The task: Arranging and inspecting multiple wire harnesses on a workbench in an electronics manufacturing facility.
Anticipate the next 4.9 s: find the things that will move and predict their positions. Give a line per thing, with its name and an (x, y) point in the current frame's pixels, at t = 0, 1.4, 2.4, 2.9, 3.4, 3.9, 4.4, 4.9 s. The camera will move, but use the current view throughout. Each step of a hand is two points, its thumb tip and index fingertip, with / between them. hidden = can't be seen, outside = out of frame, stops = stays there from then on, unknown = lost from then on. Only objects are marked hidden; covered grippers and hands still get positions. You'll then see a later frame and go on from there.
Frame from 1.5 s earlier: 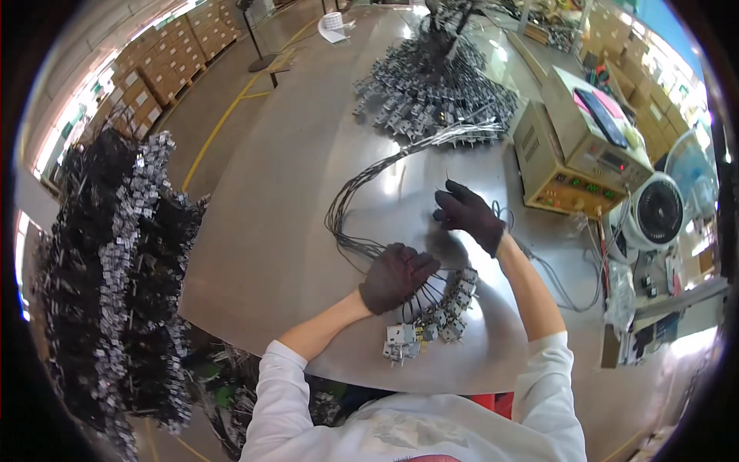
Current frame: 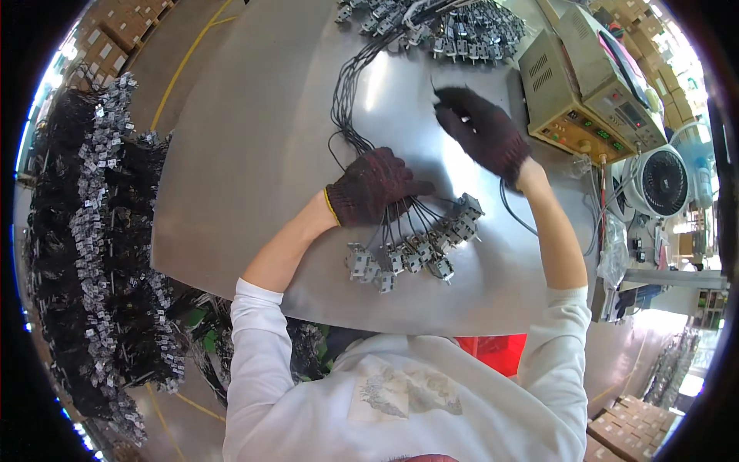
black wire harness bundle with metal switches: (379, 179) (381, 181) (396, 192) (402, 192) stops
black test probe with gray cables: hidden (515, 171) (499, 221) (499, 218) (497, 214) (492, 234) (493, 244) (493, 270)
left hand: (406, 200)/(428, 189) (399, 193)/(423, 182) (395, 189)/(427, 177) (400, 185)/(424, 172) stops
right hand: (439, 116)/(441, 99) (503, 179)/(517, 153) (485, 225)/(494, 198) (478, 228)/(487, 194) (483, 212)/(484, 196) (468, 238)/(479, 211) (479, 246)/(493, 222) (486, 268)/(488, 244)

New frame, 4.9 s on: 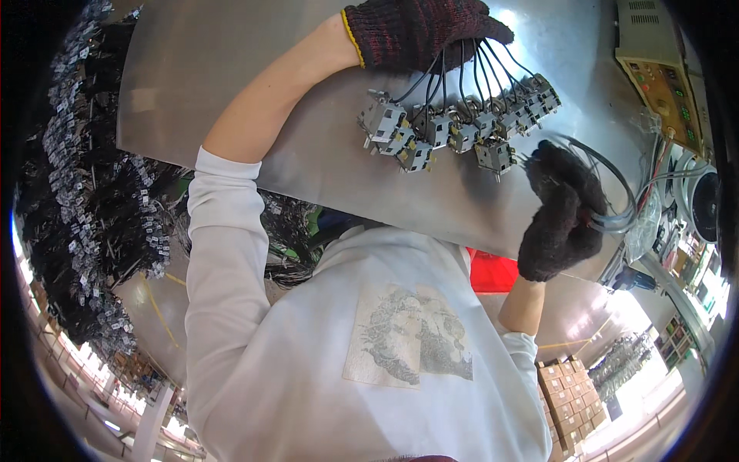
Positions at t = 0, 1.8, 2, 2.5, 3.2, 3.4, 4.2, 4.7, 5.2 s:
black wire harness bundle with metal switches: (456, 52) (482, 58) (491, 53) (493, 54) (500, 54) (502, 56) (507, 54) (512, 48) (517, 42)
black test probe with gray cables: (563, 192) (563, 167) (572, 163) (576, 166) (572, 170) (552, 160) (553, 166) (549, 141) (567, 154)
left hand: (457, 41)/(495, 32) (427, 135)/(518, 119) (407, 127)/(504, 95) (411, 119)/(497, 94) (437, 126)/(503, 92) (439, 128)/(503, 91) (456, 118)/(511, 78) (472, 114)/(522, 75) (485, 109)/(531, 70)
right hand: (558, 185)/(566, 155) (576, 166)/(583, 137) (589, 158)/(588, 128) (579, 159)/(589, 129) (576, 162)/(584, 131) (562, 163)/(567, 134) (552, 162)/(565, 133) (553, 146)/(570, 117) (568, 146)/(576, 121)

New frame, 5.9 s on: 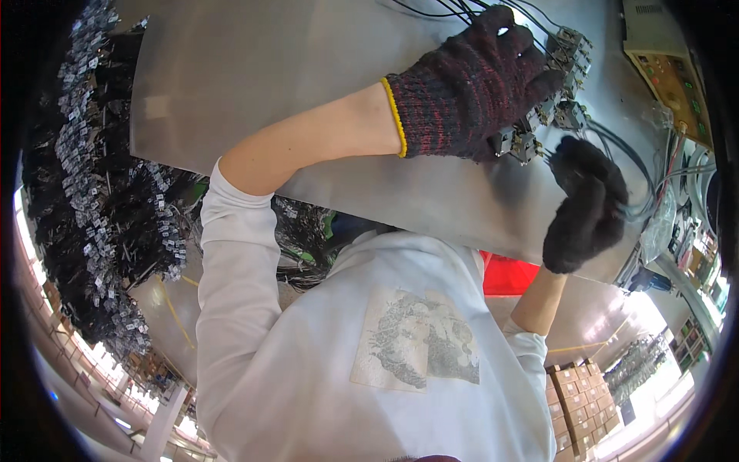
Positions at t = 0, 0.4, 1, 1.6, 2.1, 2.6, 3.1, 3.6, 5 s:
black wire harness bundle with metal switches: (531, 46) (535, 42) (532, 36) (518, 38) (522, 37) (521, 37) (480, 8) (455, 18) hidden
black test probe with gray cables: (582, 185) (586, 184) (562, 162) (572, 154) (589, 170) (565, 153) (613, 178) hidden hidden
left hand: (514, 106)/(551, 61) (514, 118)/(548, 62) (531, 121)/(560, 69) (479, 144)/(464, 106) (491, 132)/(477, 114) (499, 142)/(484, 110) (470, 90)/(480, 15) (484, 26)/(473, 8) outside
right hand: (583, 173)/(589, 146) (591, 180)/(596, 156) (572, 165)/(581, 140) (591, 156)/(587, 123) (603, 161)/(604, 135) (561, 151)/(585, 128) (611, 158)/(616, 149) (573, 72)/(610, 28) unknown

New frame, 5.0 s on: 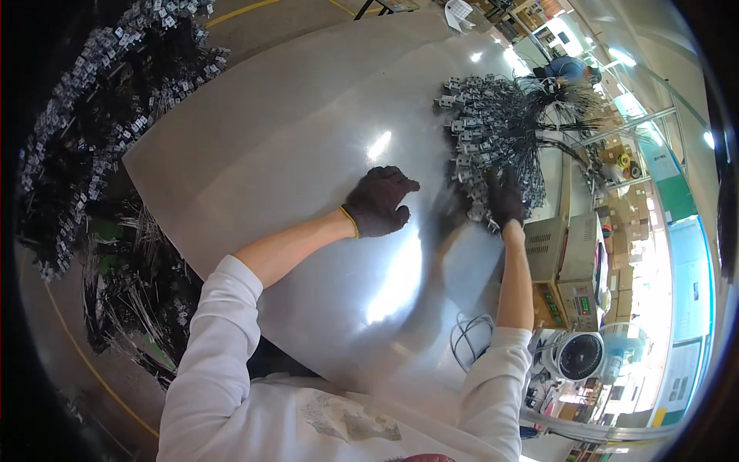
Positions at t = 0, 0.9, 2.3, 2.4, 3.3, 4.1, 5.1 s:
black wire harness bundle with white tips: hidden hidden hidden hidden (173, 364) (199, 352) (181, 340)
left hand: (403, 209)/(413, 187) (393, 210)/(413, 192) (382, 234)/(400, 219) (363, 250)/(379, 233) (191, 378)/(187, 376) (219, 358)/(216, 354) (195, 339)/(192, 325)
right hand: (486, 172)/(506, 158) (469, 159)/(484, 147) (424, 200)/(425, 195) (417, 208)/(421, 202) (293, 240)/(287, 217) (296, 240)/(291, 221) (303, 239)/(293, 222)

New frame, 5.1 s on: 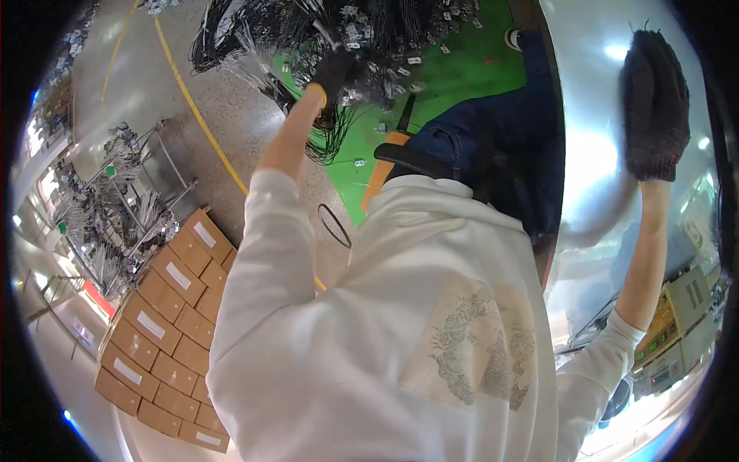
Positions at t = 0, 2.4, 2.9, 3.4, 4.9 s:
black wire harness bundle with white tips: (341, 64) (359, 64) stops
black wire harness bundle with metal switches: hidden (345, 175) (339, 196) (330, 195) (332, 188)
left hand: (352, 73)/(356, 57) (359, 168)/(361, 173) (354, 200)/(349, 199) (320, 171)/(324, 177) (314, 157)/(320, 162)

